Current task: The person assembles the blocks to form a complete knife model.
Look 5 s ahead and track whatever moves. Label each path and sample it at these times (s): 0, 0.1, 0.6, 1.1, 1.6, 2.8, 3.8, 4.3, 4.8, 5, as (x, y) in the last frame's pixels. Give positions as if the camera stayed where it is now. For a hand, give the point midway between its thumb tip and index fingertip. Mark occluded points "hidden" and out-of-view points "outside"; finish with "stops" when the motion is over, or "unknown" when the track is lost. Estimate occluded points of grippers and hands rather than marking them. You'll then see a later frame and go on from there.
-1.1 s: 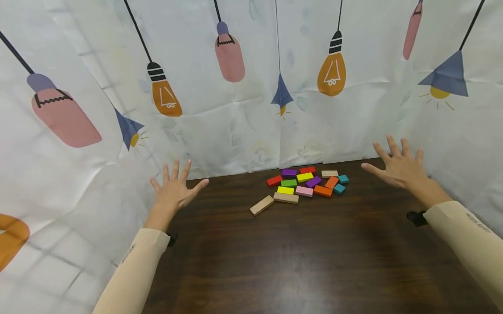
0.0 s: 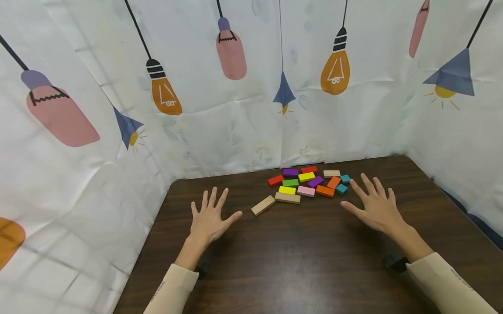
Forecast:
long natural wood block: (263, 206) (263, 206) (263, 206) (263, 206) (263, 206) (263, 205) (261, 209) (258, 213) stops
long natural wood block: (288, 198) (288, 198) (288, 198) (288, 198) (288, 198) (288, 198) (293, 205) (293, 211) stops
left hand: (225, 201) (230, 201) (238, 192) (238, 193) (242, 199) (250, 210) (245, 214) (241, 217) stops
right hand: (343, 192) (338, 194) (314, 197) (298, 195) (291, 196) (289, 199) (295, 206) (296, 212) stops

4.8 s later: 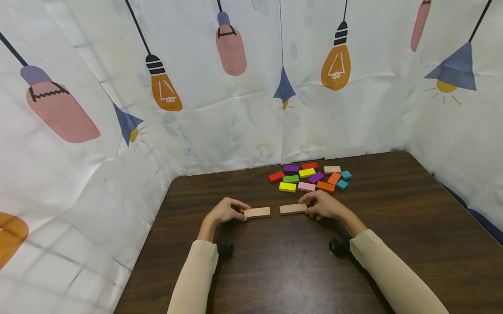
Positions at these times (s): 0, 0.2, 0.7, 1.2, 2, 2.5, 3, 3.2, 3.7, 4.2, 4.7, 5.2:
long natural wood block: (293, 209) (293, 209) (287, 210) (282, 210) (282, 211) (280, 211) stops
right hand: (295, 209) (295, 210) (290, 212) (285, 212) (284, 212) (283, 213) (282, 212) (282, 212) (281, 212) (289, 204) (304, 188) (305, 187)

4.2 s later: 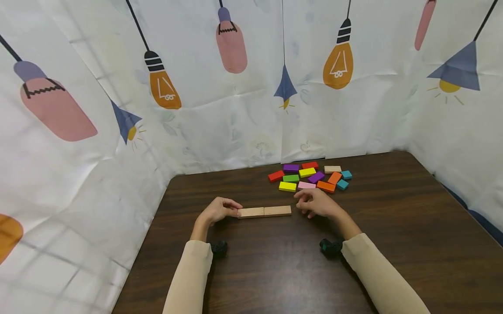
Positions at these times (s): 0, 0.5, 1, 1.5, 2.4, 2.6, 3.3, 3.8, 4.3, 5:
pink block: (307, 186) (307, 186) (307, 186) (307, 187) (309, 195) (309, 200) (302, 209) stops
right hand: (289, 204) (304, 188) (305, 186) (304, 188) (306, 198) (306, 201) (300, 211) stops

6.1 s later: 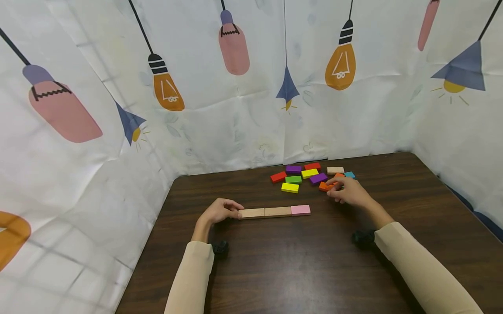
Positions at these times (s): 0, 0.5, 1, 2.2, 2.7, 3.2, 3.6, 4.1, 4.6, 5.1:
orange block: (327, 187) (327, 187) (329, 188) (327, 207) (322, 209) stops
right hand: (321, 191) (329, 188) (326, 191) (327, 209) (321, 211) (317, 210) (317, 210) (324, 197) (337, 175) (332, 177)

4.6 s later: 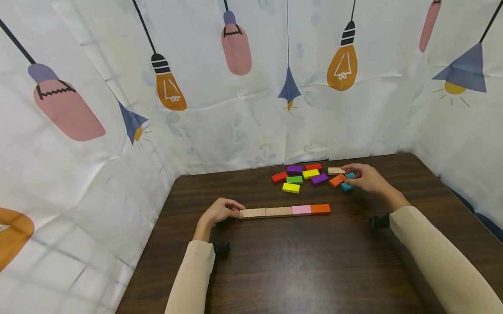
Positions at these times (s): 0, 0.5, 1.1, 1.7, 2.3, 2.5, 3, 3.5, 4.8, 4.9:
orange block: (337, 181) (337, 181) (334, 184) (334, 185) (344, 205) (344, 207) stops
right hand: (338, 175) (333, 177) (331, 184) (332, 187) (343, 208) (343, 210) (339, 210) (338, 211) (337, 170) (337, 170)

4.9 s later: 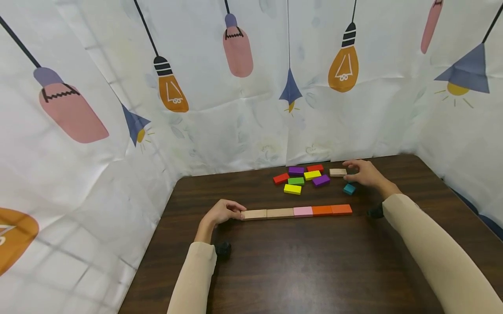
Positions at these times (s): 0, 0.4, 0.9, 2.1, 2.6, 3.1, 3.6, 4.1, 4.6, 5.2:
short natural wood block: (338, 173) (338, 173) (336, 173) (340, 180) (331, 203) (318, 219) (310, 223) (303, 222) (301, 222) (296, 222)
right hand: (338, 171) (338, 172) (336, 174) (340, 183) (331, 206) (317, 219) (310, 225) (303, 225) (300, 225) (295, 224)

